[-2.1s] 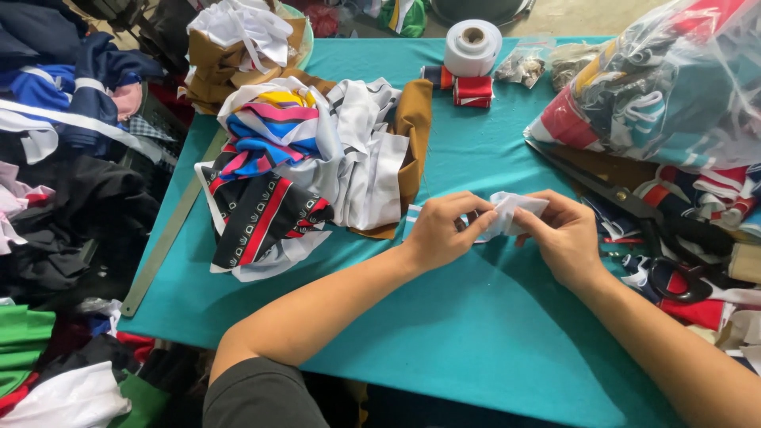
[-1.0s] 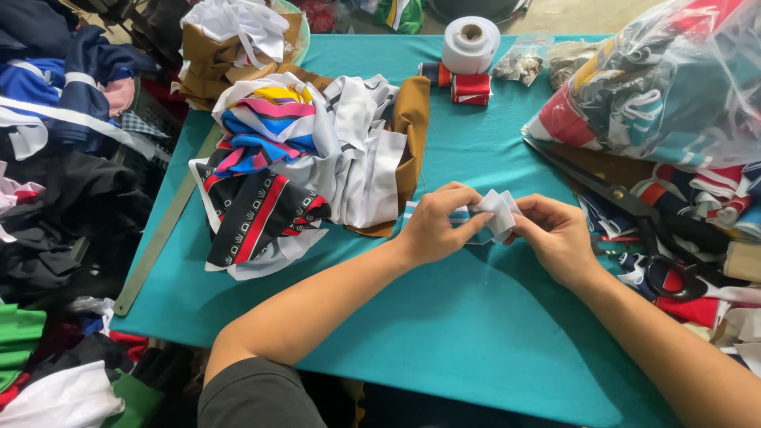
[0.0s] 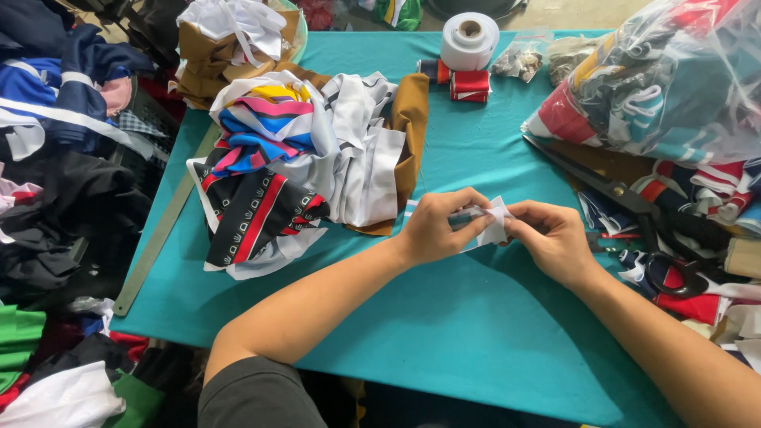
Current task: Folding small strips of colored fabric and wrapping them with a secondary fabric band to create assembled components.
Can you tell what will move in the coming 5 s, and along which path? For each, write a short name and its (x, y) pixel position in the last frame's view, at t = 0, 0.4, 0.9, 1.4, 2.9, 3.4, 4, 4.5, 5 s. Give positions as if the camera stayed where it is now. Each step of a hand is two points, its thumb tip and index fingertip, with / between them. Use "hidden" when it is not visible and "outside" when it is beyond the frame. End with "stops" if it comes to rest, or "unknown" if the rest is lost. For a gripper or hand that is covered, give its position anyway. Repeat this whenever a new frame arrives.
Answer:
teal fabric strip with white stripes: (478, 222) (478, 223) (474, 223) (499, 204) (487, 217) (489, 216) (515, 223) (494, 237) (488, 239)
left hand: (488, 217)/(488, 213) (487, 213)/(480, 210) (490, 214)/(483, 211) (478, 217)/(463, 219) (416, 250)/(433, 216) (407, 265)/(413, 271) (459, 287)/(459, 290) (474, 255)/(481, 250) (462, 254)/(466, 247)
right hand: (500, 219)/(493, 216) (496, 222)/(486, 213) (496, 221)/(498, 225) (561, 169)/(565, 166) (573, 172)/(565, 161) (563, 175)/(560, 160) (579, 165)/(573, 157) (512, 215)/(501, 215) (493, 227)/(488, 226)

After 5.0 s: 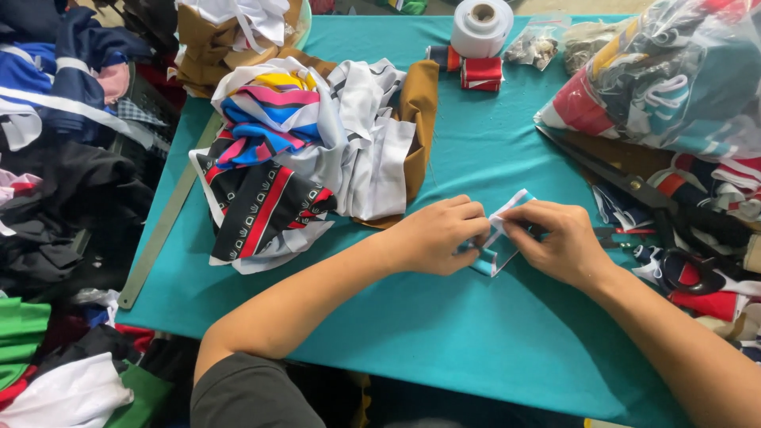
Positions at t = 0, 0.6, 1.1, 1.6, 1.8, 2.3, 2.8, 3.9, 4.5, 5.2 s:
teal fabric strip with white stripes: (499, 234) (499, 234) (498, 233) (498, 235) (498, 235) (497, 236) (498, 235) (507, 209) (503, 209) (509, 214)
left hand: (473, 249)/(477, 243) (486, 235)/(497, 223) (488, 237)/(498, 214) (492, 240)/(504, 213) (489, 241)/(499, 223) (490, 239)/(490, 225) (492, 234)/(490, 226) (495, 247)/(492, 191) (482, 230)/(476, 192) (483, 231)/(481, 200)
right hand: (505, 222)/(500, 221) (501, 233)/(493, 231) (500, 234)/(492, 231) (500, 234)/(491, 233) (500, 238)/(492, 236) (498, 244)/(488, 236) (499, 237)/(490, 231) (544, 197)/(539, 198) (537, 195)/(539, 197) (544, 190)/(542, 192)

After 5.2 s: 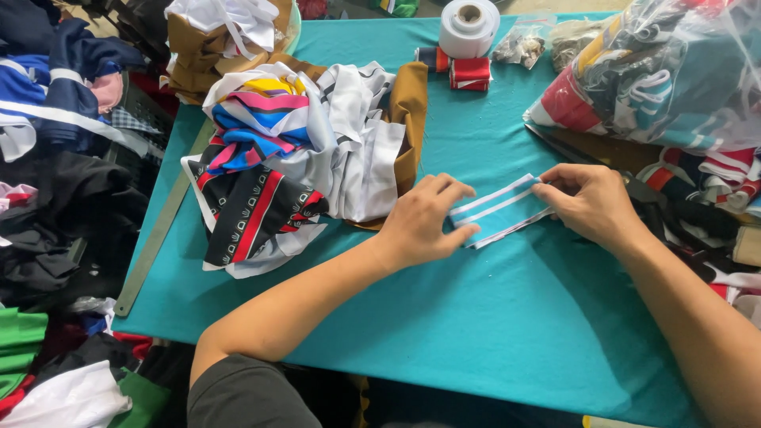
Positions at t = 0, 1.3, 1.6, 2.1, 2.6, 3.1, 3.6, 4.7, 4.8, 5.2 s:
teal fabric strip with white stripes: (501, 212) (500, 211) (504, 212) (503, 202) (503, 207) (505, 210) (501, 210) (510, 193) stops
left hand: (474, 229)/(472, 199) (468, 232)/(462, 222) (479, 227)/(460, 227) (468, 205)/(470, 202) (468, 209)/(464, 211) (480, 236)/(480, 230) (480, 243)/(475, 208) (482, 223)/(478, 216) (484, 222)/(478, 219) (480, 215)/(461, 212)
right hand: (534, 187)/(533, 189) (532, 190)/(530, 191) (533, 188)/(529, 188) (536, 188)/(530, 187) (533, 189)/(531, 191) (528, 194)/(523, 192) (530, 194)/(524, 190) (547, 173)/(542, 168) (555, 171)/(552, 165) (552, 170)/(546, 165)

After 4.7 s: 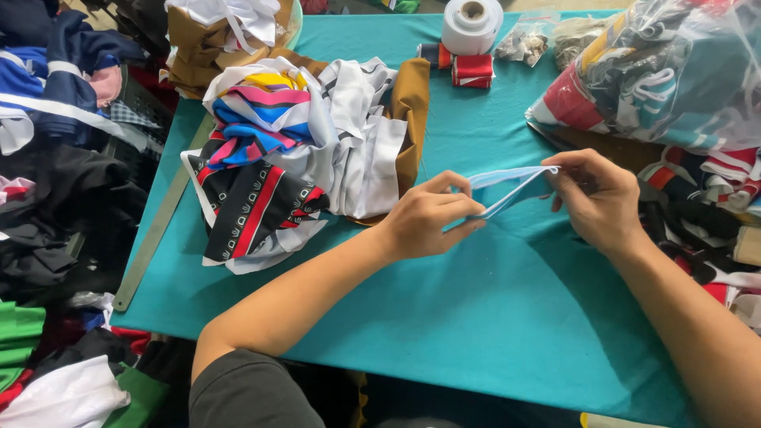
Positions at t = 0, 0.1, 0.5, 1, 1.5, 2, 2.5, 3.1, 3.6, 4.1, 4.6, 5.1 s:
teal fabric strip with white stripes: (511, 191) (513, 190) (510, 188) (506, 198) (506, 202) (508, 202) (507, 202) (507, 204) (505, 210) (505, 209) (508, 210) (513, 210)
left hand: (483, 220)/(479, 214) (486, 219)/(479, 217) (482, 212)/(462, 209) (468, 199)/(467, 196) (467, 203)/(459, 202) (471, 206)/(466, 199) (468, 207)/(463, 201) (468, 201)/(461, 204) (464, 207)/(459, 210) (462, 206)/(467, 195) (466, 212)/(472, 214) (477, 228)/(486, 222)
right hand: (548, 172)/(544, 166) (557, 169)/(554, 163) (553, 169)/(548, 164) (546, 180)/(537, 147) (539, 184)/(536, 176) (550, 181)/(541, 178) (548, 183)/(540, 176) (548, 186)/(540, 179) (541, 192)/(536, 187) (541, 192)/(530, 171) (544, 191)/(525, 173) (545, 187)/(544, 182)

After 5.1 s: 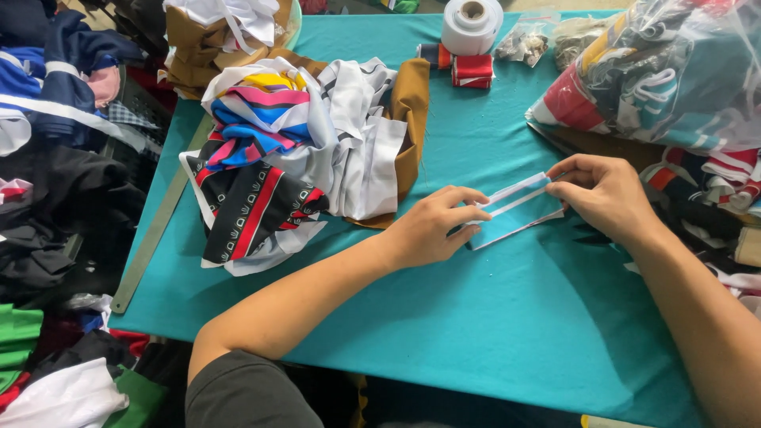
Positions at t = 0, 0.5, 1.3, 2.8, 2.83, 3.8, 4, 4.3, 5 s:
teal fabric strip with white stripes: (514, 210) (497, 215) (495, 222) (493, 217) (493, 217) (497, 230) (496, 232) (497, 235) (487, 224)
left hand: (478, 229)/(487, 223) (465, 204)/(479, 189) (474, 229)/(478, 229) (477, 216)/(482, 206) (476, 215)/(485, 203) (494, 230)/(504, 191) (484, 220)/(502, 195) (487, 237)/(483, 234) (479, 213)/(487, 204)
right hand: (545, 187)/(545, 182) (520, 193)/(519, 188) (505, 200)/(517, 205) (500, 214)/(494, 208) (501, 215)/(494, 209) (501, 215)/(497, 209) (500, 217)/(495, 211) (493, 219)/(497, 208) (501, 219)/(498, 207)

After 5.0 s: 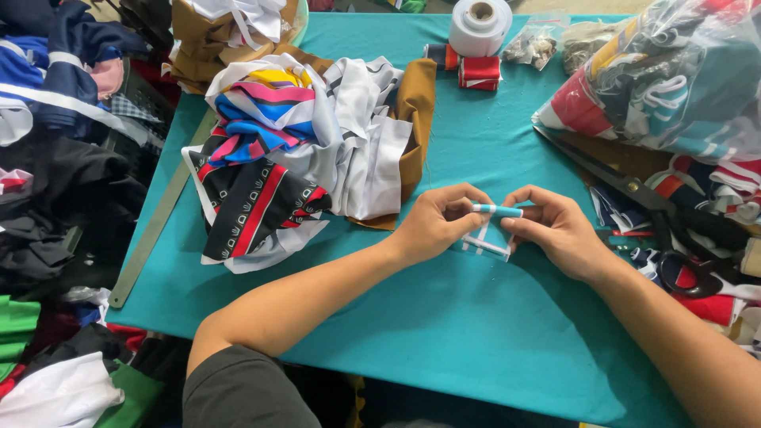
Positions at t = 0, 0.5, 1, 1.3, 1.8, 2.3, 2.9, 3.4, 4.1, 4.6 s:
teal fabric strip with white stripes: (491, 228) (492, 232) (491, 232) (493, 233) (491, 229) (489, 223) (489, 216) (490, 213) (490, 210) (504, 220)
left hand: (484, 217)/(492, 208) (481, 218)/(488, 213) (483, 224)/(483, 220) (484, 229)/(485, 223) (477, 227)/(483, 214) (480, 225)/(482, 212) (481, 226)/(482, 203) (491, 217)/(487, 214) (482, 211)/(481, 227) (488, 227)/(491, 231)
right hand: (506, 223)/(502, 212) (504, 225)/(498, 214) (508, 228)/(495, 216) (502, 226)/(490, 213) (497, 226)/(494, 213) (498, 226)/(495, 213) (496, 221)/(493, 210) (496, 222)/(492, 211) (493, 212)/(485, 207) (506, 224)/(500, 215)

